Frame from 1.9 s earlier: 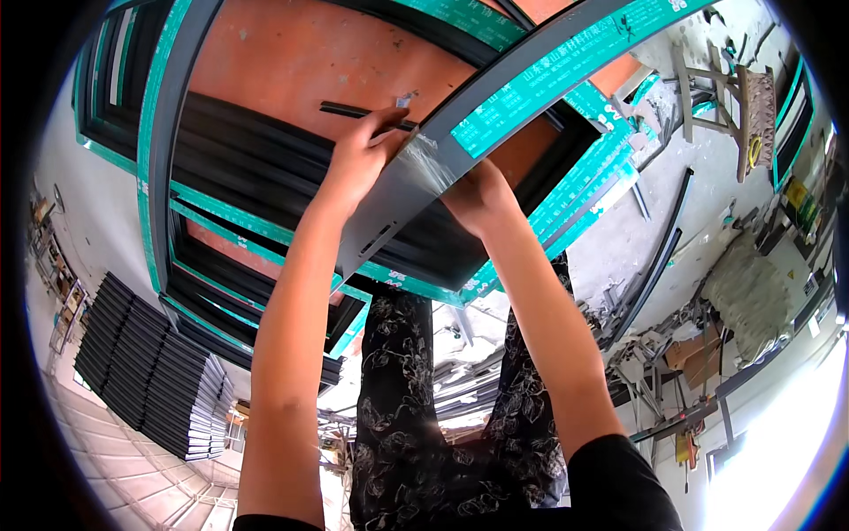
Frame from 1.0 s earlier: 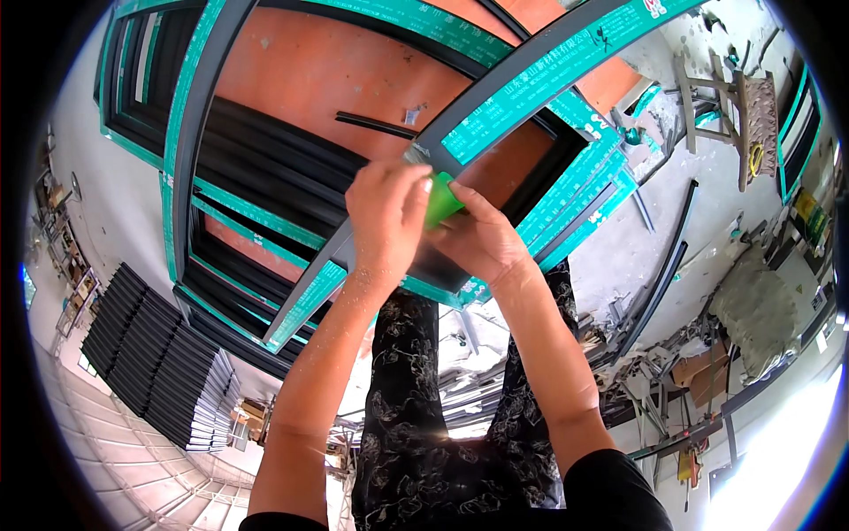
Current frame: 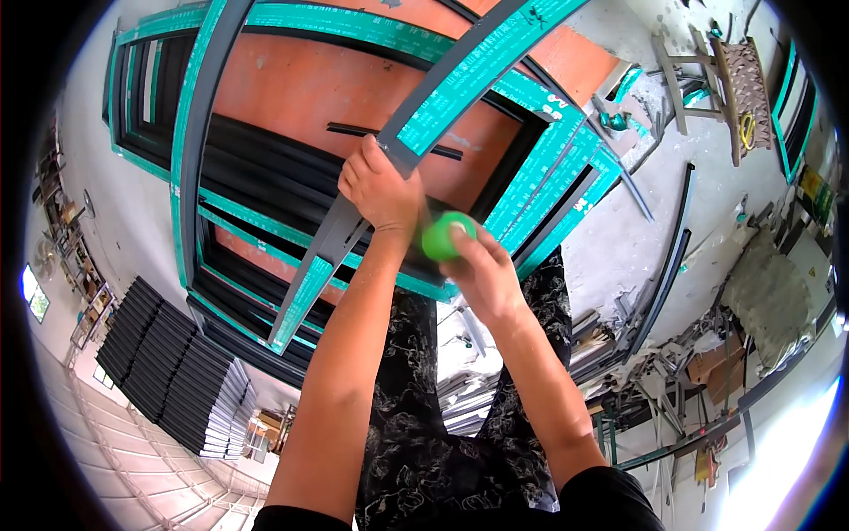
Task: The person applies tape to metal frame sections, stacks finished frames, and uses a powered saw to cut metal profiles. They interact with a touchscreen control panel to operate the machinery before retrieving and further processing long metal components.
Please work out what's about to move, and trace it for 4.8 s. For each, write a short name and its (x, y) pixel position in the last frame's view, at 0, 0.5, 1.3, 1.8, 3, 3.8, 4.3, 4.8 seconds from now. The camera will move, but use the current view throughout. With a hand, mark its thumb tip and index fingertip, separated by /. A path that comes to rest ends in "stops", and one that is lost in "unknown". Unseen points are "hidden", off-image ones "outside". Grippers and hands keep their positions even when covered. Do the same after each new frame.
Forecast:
green tape roll: (448, 236) (551, 322) (726, 467) hidden hidden hidden outside outside
left hand: (407, 156)/(369, 134) (390, 201)/(395, 171) (717, 490)/(744, 469) unknown
right hand: (461, 229)/(448, 218) (587, 318)/(552, 296) (734, 448)/(718, 449) unknown

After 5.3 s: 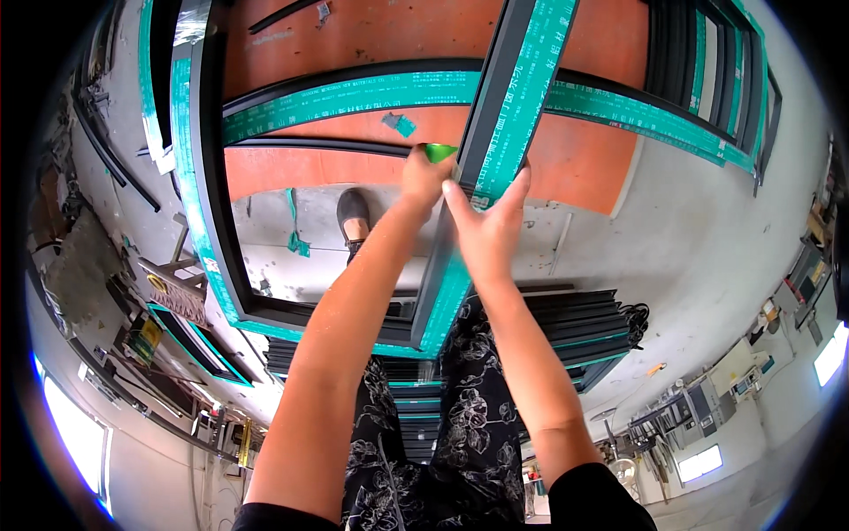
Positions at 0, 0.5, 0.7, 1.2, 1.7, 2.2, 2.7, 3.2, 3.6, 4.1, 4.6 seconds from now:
green tape roll: (439, 154) (502, 225) (515, 223) (425, 142) (491, 222) (419, 140) (483, 216) (521, 226) (579, 255) (637, 112) (638, 107)
long black metal window frame with teal film: (361, 66) (361, 66) (361, 66) (361, 66) (361, 66) (361, 66) (361, 66) (361, 41) (357, 23) (360, 32) (386, 70)
left hand: (453, 155)/(431, 149) (518, 241)/(493, 192) (527, 242)/(504, 191) (441, 154)/(431, 125) (501, 239)/(481, 189) (449, 156)/(436, 121) (491, 251)/(473, 198) (484, 132)/(440, 118) (490, 136)/(437, 114) (487, 139)/(454, 105) (493, 138)/(465, 112)
right hand: (449, 185)/(521, 159) (536, 219)/(507, 223) (531, 216)/(512, 214) (447, 133)/(433, 139) (532, 202)/(500, 215) (446, 137)/(433, 146) (512, 225)/(507, 198) (527, 230)/(536, 220) (616, 301)/(636, 233) (645, 121)/(681, 121) (510, 332)/(519, 326)

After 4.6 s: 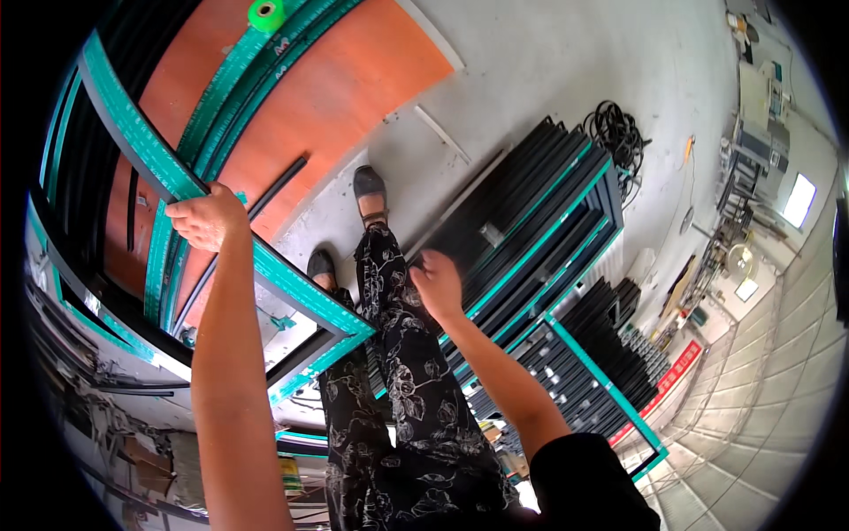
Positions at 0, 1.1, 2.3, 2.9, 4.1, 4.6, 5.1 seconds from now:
long black metal window frame with teal film: (139, 232) (139, 223) (169, 191) (174, 277) (205, 432) outside (469, 521)
left hand: (210, 180)/(170, 205) (321, 353)/(303, 341) (207, 359)/(211, 351) (94, 348)/(111, 334) unknown
right hand: (415, 269)/(427, 253) (319, 268)/(315, 245) (237, 318)/(243, 295) (313, 445)/(312, 424) outside outside outside

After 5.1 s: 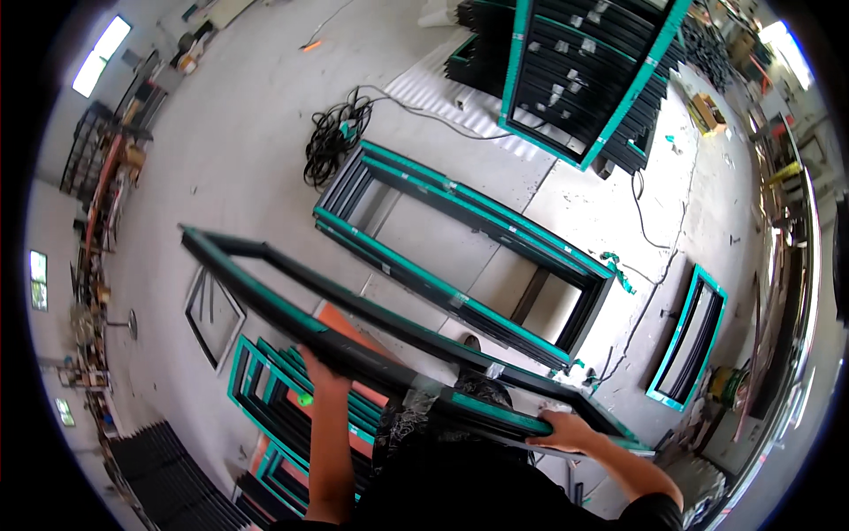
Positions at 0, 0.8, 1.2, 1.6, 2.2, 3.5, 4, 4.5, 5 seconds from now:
long black metal window frame with teal film: (405, 358) (496, 293) (497, 304) (499, 302) (447, 259) (434, 246) (435, 225) (431, 215) (456, 229)
left hand: (301, 343)/(325, 331) (495, 253)/(510, 270) (457, 368)/(452, 371) (447, 386)/(442, 388) (373, 305)/(376, 319) (300, 284)/(292, 268) (319, 228)/(320, 214) (343, 231)/(340, 216) (356, 232)/(358, 220)
right hand: (527, 443)/(542, 428) (460, 450)/(470, 448) (456, 395)/(455, 398) (473, 361)/(468, 366) (404, 292)/(409, 300) (505, 307)/(515, 330) (481, 297)/(488, 316) (470, 308)/(482, 303) (461, 300)/(468, 289)

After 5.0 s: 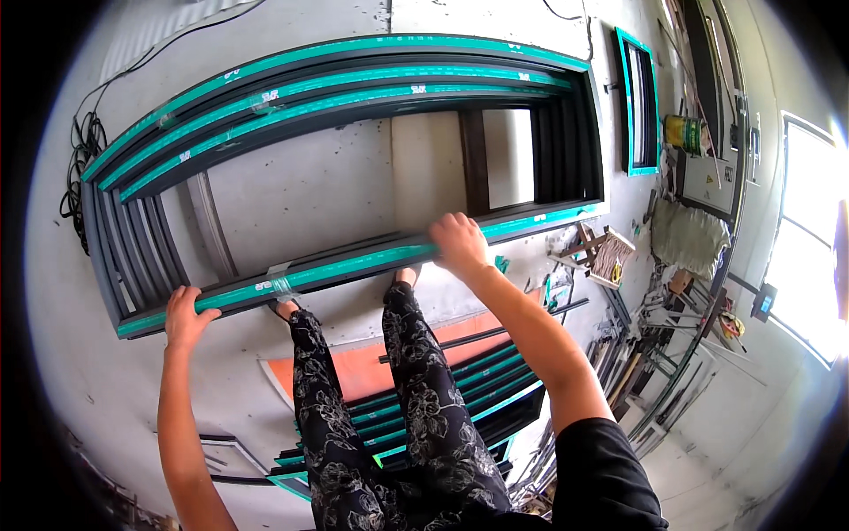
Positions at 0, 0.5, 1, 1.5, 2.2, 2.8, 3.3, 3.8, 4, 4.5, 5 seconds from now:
long black metal window frame with teal film: (338, 159) (328, 152) (337, 175) (299, 187) (276, 197) (302, 187) (286, 192) (285, 200) (295, 198) (307, 201) (310, 207)
left hand: (215, 314)/(198, 296) (217, 322)/(199, 303) (234, 330)/(215, 314) (242, 329)/(224, 314) (231, 287)/(224, 291) (246, 279)/(240, 289) (247, 281)/(240, 293) (259, 290)/(253, 301) (270, 281)/(266, 286) stops
right hand: (440, 257)/(438, 235) (452, 250)/(451, 226) (448, 273)/(445, 248) (453, 271)/(446, 244) (326, 262)/(344, 257) (348, 255)/(357, 255) (343, 257)/(361, 259) (353, 262)/(364, 260) (367, 256)/(375, 248) stops

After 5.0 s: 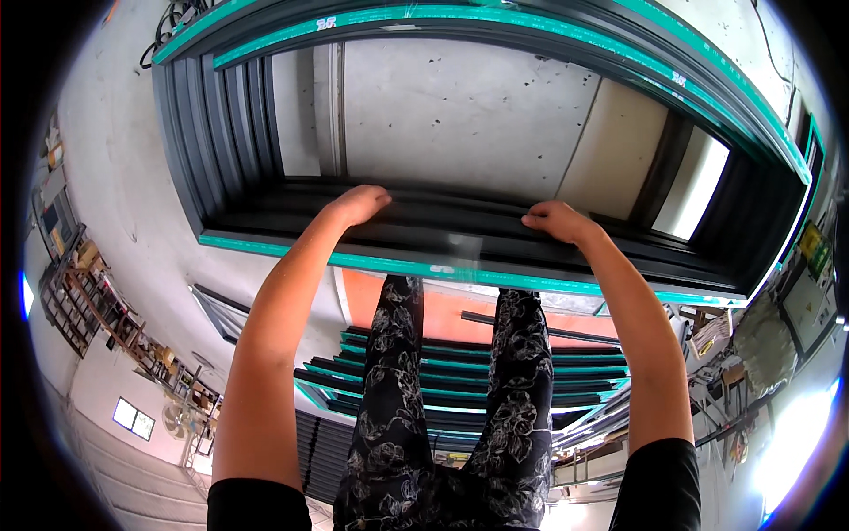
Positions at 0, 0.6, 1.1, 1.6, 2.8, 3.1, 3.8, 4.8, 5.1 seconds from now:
long black metal window frame with teal film: (478, 133) (514, 138) (523, 140) (585, 155) (652, 204) (617, 191) (659, 176) (688, 199) (688, 199)
left hand: (389, 200)/(384, 201) (429, 216)/(424, 208) (441, 218)/(433, 213) (486, 226)/(469, 211) (521, 271)/(523, 228) (506, 261)/(512, 215) (497, 241)/(497, 196) (625, 228)/(592, 204) (702, 242)/(670, 211)
right hand: (522, 221)/(529, 221) (594, 236)/(589, 227) (622, 245)/(623, 242) (639, 260)/(645, 257) (655, 250)/(653, 255) (594, 347)/(595, 342) (441, 392)/(446, 386) (509, 394)/(508, 391) (588, 396)/(584, 387)

